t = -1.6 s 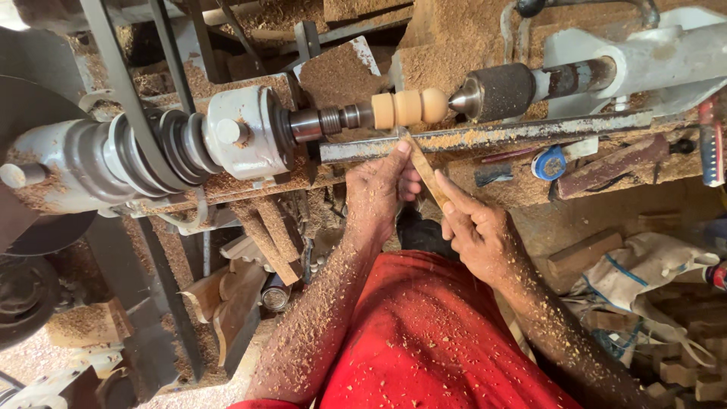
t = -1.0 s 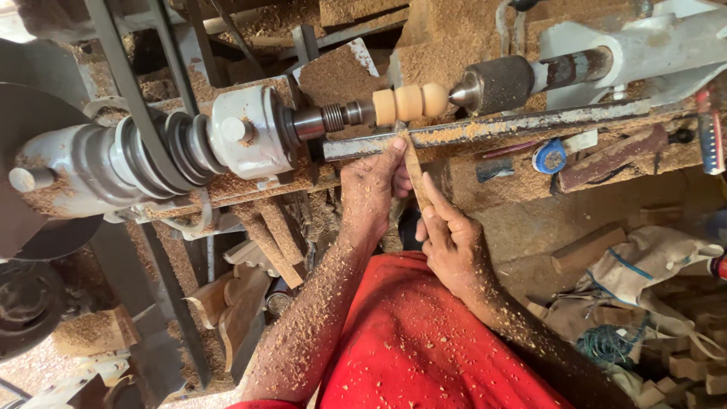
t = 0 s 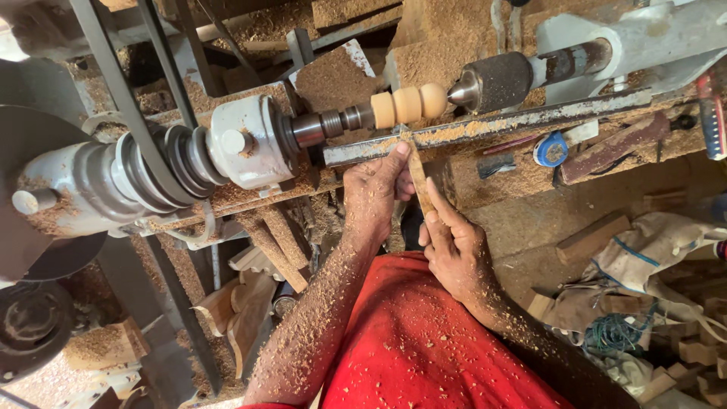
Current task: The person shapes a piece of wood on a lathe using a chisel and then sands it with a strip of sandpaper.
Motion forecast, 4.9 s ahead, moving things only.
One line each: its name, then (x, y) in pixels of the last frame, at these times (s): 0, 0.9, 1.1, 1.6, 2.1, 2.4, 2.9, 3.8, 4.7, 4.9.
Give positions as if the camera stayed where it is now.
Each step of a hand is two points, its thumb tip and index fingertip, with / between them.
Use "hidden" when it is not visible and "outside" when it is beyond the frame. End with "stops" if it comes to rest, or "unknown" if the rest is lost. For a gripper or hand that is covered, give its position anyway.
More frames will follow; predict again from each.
flat metal chisel: (426, 204) (424, 201) (425, 202) (463, 181) (452, 189) (446, 191) (439, 188) (434, 182) (437, 190) (436, 191)
left hand: (401, 148)/(411, 167) (396, 144)/(407, 166) (397, 146)/(408, 167) (413, 143)/(427, 153) (414, 146)/(428, 156) (415, 144)/(427, 158) (418, 137)/(427, 158) (421, 132)/(430, 156) (421, 136)/(428, 154) (429, 148)/(440, 161)
right hand: (428, 218)/(428, 182) (428, 212)/(424, 177) (427, 214)/(425, 179) (476, 194)/(461, 165) (462, 207)/(455, 172) (452, 209)/(447, 176) (443, 208)/(442, 176) (437, 204)/(438, 173) (439, 208)/(441, 175) (438, 211)/(440, 176)

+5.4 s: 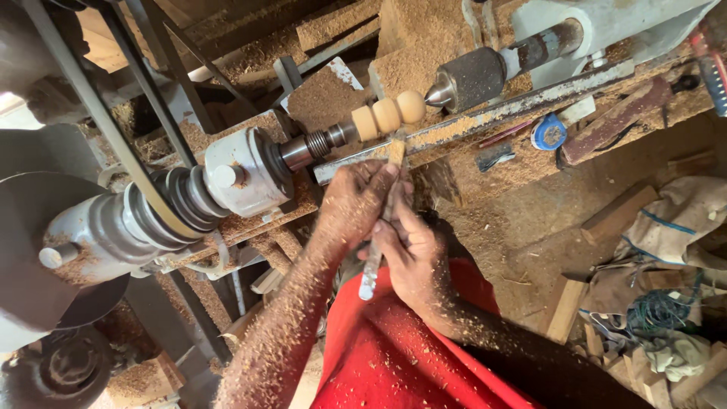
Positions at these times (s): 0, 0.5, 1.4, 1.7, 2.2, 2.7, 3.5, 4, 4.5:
flat metal chisel: (383, 216) (356, 211) (433, 207) (421, 206) (376, 200) (352, 190) (418, 202) (382, 204) (399, 219)
left hand: (394, 166)/(402, 180) (372, 167)/(382, 180) (436, 205)/(445, 211) (425, 208)/(434, 211) (377, 201)/(386, 216) (351, 188)/(361, 208) (422, 204)/(434, 210) (383, 204)/(391, 220) (399, 235)/(406, 240)
right hand: (381, 229)/(391, 184) (376, 224)/(381, 188) (423, 168)/(415, 146) (416, 171)/(412, 150) (398, 169)/(394, 145) (391, 172)/(390, 143) (413, 179)/(413, 144) (391, 180)/(390, 145) (398, 206)/(395, 190)

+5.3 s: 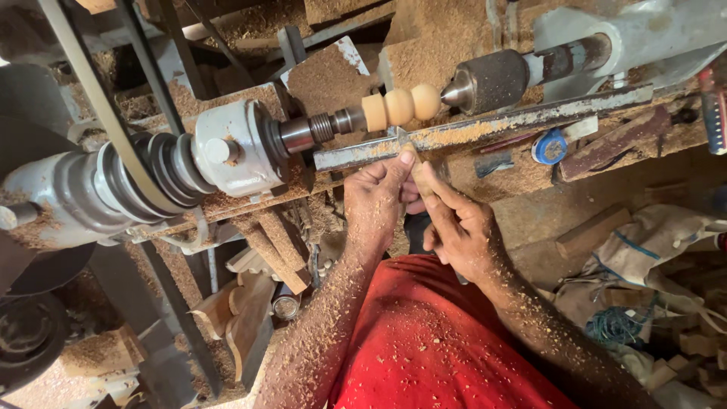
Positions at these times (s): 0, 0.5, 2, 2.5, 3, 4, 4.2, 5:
flat metal chisel: (433, 204) (440, 196) (415, 203) (456, 178) (467, 167) (438, 184) (453, 179) (472, 161)
left hand: (406, 154)/(416, 165) (404, 149)/(415, 165) (391, 148)/(400, 173) (406, 144)/(420, 151) (412, 142)/(426, 150) (397, 140)/(411, 152) (403, 140)/(417, 150) (414, 136)/(432, 150)
right hand: (429, 198)/(420, 168) (434, 188)/(423, 159) (411, 197)/(405, 167) (449, 179)/(432, 151) (461, 166)/(439, 142) (435, 186)/(424, 152) (447, 175)/(431, 146) (467, 157)/(442, 134)

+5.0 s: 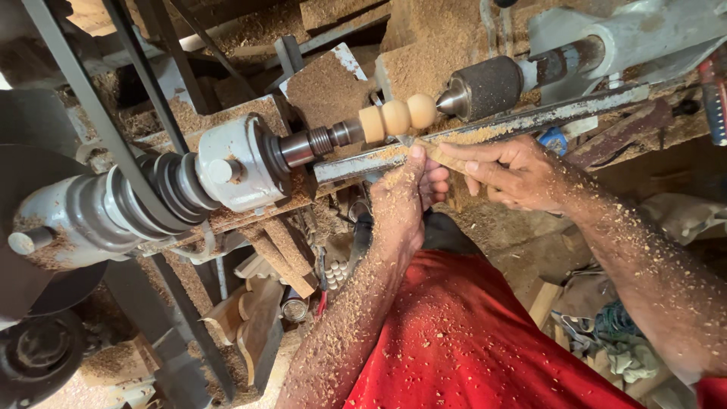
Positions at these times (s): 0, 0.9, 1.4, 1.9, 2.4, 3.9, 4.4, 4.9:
flat metal chisel: (475, 173) (417, 215) (435, 202) (460, 184) (473, 175) (407, 216) (382, 211) (358, 202)
left hand: (416, 150)/(434, 162) (391, 160)/(396, 174) (396, 157)/(408, 169) (406, 154)/(419, 169) (414, 153)/(429, 166) (408, 235)/(415, 252) (377, 223)/(378, 251) (353, 205)/(343, 239)
right hand: (469, 169)/(444, 147) (413, 208)/(406, 175) (432, 203)/(420, 168) (456, 183)/(435, 156) (465, 173)/(443, 148) (416, 187)/(418, 154) (402, 186)/(408, 152) (396, 187)/(404, 149)

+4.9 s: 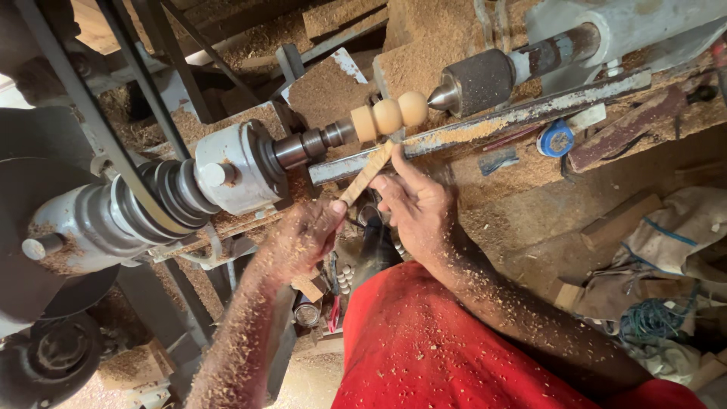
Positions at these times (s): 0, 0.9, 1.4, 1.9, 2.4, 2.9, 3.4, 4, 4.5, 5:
flat metal chisel: (346, 199) (387, 208) (407, 210) (377, 206) (353, 202) (412, 210) (388, 208) (426, 215) (409, 220) (407, 216)
left hand: (340, 201)/(333, 236) (386, 231)/(392, 246) (411, 228)/(420, 250) (372, 221)/(374, 252) (347, 208)/(345, 242) (420, 226)/(432, 244) (387, 222)/(393, 250) (399, 237)/(406, 235) (380, 170)/(396, 186) (380, 164)/(398, 182)
right hand: (384, 183)/(392, 146) (400, 192)/(411, 148) (410, 190)/(412, 150) (385, 188)/(389, 151) (379, 189)/(391, 150) (412, 191)/(417, 149) (393, 190)/(397, 149) (420, 211)/(416, 185) (401, 214)/(398, 180) (402, 207)/(395, 176)

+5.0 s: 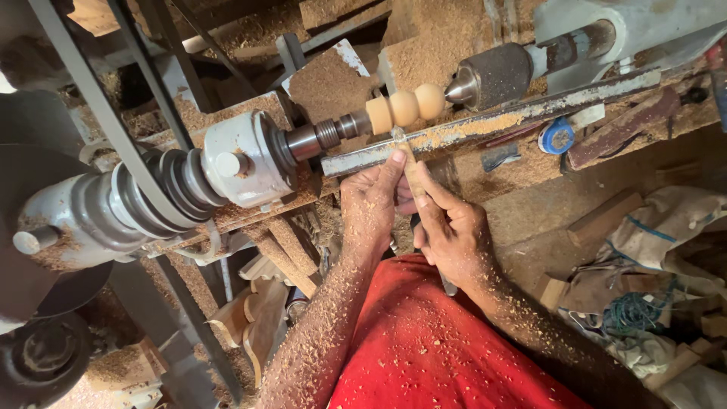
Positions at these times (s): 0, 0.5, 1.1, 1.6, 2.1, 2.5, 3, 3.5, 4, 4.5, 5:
flat metal chisel: (424, 209) (428, 205) (464, 178) (484, 161) (487, 160) (444, 198) (426, 207) (463, 178) (485, 156) (458, 197) (430, 208)
left hand: (397, 155)/(413, 174) (394, 153)/(410, 175) (412, 149)/(428, 159) (425, 144)/(445, 154) (428, 142)/(447, 153) (403, 152)/(420, 164) (389, 156)/(405, 173) (408, 146)/(428, 156) (425, 139)/(448, 149) (425, 148)/(440, 165) (427, 172)/(430, 201)
right hand: (419, 200)/(412, 169) (419, 195)/(412, 165) (455, 172)/(435, 152) (478, 157)/(455, 140) (478, 156)/(456, 139) (439, 187)/(427, 159) (418, 199)/(411, 168) (454, 172)/(434, 146) (477, 153)/(451, 131) (454, 187)/(447, 149) (431, 202)/(432, 154)

